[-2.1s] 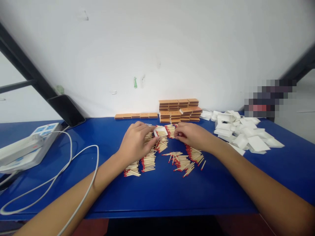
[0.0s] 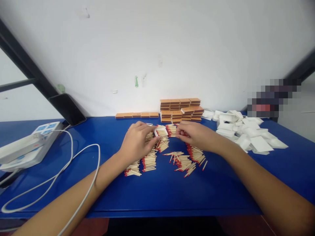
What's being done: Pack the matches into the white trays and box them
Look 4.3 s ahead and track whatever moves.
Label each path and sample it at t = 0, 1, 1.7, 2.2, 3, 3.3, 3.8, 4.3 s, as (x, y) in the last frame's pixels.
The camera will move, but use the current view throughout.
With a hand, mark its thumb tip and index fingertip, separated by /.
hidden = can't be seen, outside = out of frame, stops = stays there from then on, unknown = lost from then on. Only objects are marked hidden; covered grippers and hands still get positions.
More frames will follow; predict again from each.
white matchbox tray: (161, 132) (162, 132) (163, 132) (164, 136) (163, 132) (163, 132) (166, 138) (167, 137)
left hand: (159, 138)/(158, 129) (160, 138)/(158, 129) (161, 138)/(158, 129) (163, 141)/(162, 132) (160, 137)/(159, 129) (160, 138)/(159, 129) (166, 143)/(165, 135) (166, 142)/(165, 134)
right hand: (178, 135)/(179, 137) (178, 136)/(175, 138) (177, 137)/(178, 140) (172, 134)/(176, 137) (178, 135)/(178, 138) (178, 136)/(181, 139) (171, 136)/(173, 139) (173, 131)/(174, 136)

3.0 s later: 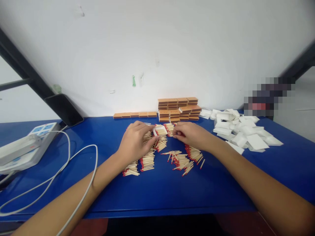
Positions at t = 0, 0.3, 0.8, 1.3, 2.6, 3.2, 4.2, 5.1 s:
white matchbox tray: (160, 131) (160, 131) (163, 137) (165, 137) (164, 137) (163, 134) (161, 134) (164, 137)
left hand: (158, 137)/(156, 128) (158, 137)/(157, 128) (164, 143)/(163, 134) (164, 142)/(162, 133) (163, 142)/(162, 135) (161, 139)/(159, 131) (160, 139)/(158, 131) (164, 143)/(163, 135)
right hand: (175, 135)/(176, 138) (176, 135)/(178, 138) (168, 135)/(171, 139) (171, 130)/(172, 135) (168, 133)/(171, 137) (173, 131)/(175, 134) (175, 136)/(176, 139) (169, 132)/(169, 135)

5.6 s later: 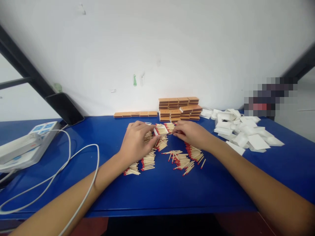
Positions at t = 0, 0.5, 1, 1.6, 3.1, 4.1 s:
right hand: (175, 132)/(174, 136) (176, 134)/(177, 137) (171, 131)/(172, 133) (175, 129)/(176, 133) (176, 136)/(177, 138) (168, 134)/(168, 137)

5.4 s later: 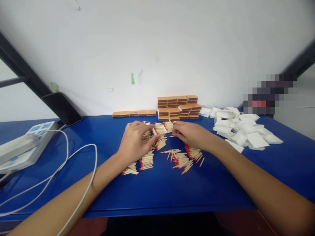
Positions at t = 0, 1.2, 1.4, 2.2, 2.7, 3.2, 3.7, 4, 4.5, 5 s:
right hand: (176, 133)/(177, 136) (175, 132)/(177, 135) (171, 127)/(173, 129) (174, 131)/(173, 133) (174, 132)/(173, 135) (176, 125)/(177, 128) (168, 130)/(168, 134) (167, 131)/(168, 135) (174, 129)/(174, 132) (175, 132)/(175, 134)

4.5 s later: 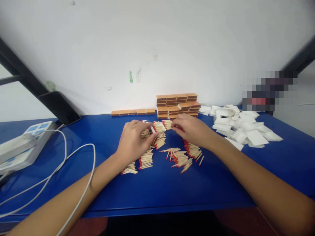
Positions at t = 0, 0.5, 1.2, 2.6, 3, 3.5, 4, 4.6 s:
white matchbox tray: (158, 128) (158, 129) (158, 129) (158, 130) (161, 132) (163, 134) (162, 134) (162, 128)
left hand: (157, 133)/(154, 126) (156, 134)/(154, 125) (157, 134)/(155, 126) (157, 134)/(153, 127) (160, 138)/(158, 130) (163, 141)/(162, 132) (162, 139)/(161, 131) (159, 133)/(157, 127)
right hand: (173, 127)/(173, 130) (174, 130)/(174, 133) (173, 131)/(174, 134) (173, 131)/(175, 135) (167, 129)/(169, 134) (166, 130)/(166, 134) (167, 132)/(160, 134) (176, 118)/(173, 119)

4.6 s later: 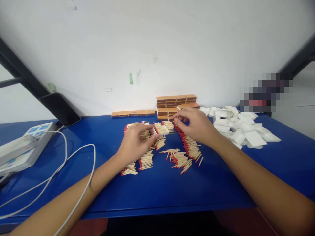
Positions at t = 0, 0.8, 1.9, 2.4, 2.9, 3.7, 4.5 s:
white matchbox tray: (161, 130) (161, 130) (157, 125) (159, 125) (158, 126) (157, 131) (160, 127)
orange matchbox sleeve: (184, 106) (183, 108) (172, 125) (172, 123) (169, 125) (158, 129) (161, 126)
left hand: (159, 135)/(157, 128) (158, 135)/(157, 128) (153, 128)/(152, 123) (154, 131)/(154, 124) (155, 132)/(154, 124) (162, 139)/(156, 126) (161, 135)/(157, 123)
right hand: (176, 119)/(173, 121) (183, 112)/(181, 107) (168, 133)/(168, 125) (169, 129)/(168, 120) (166, 132)/(165, 122) (160, 128)/(154, 118) (163, 126)/(157, 116)

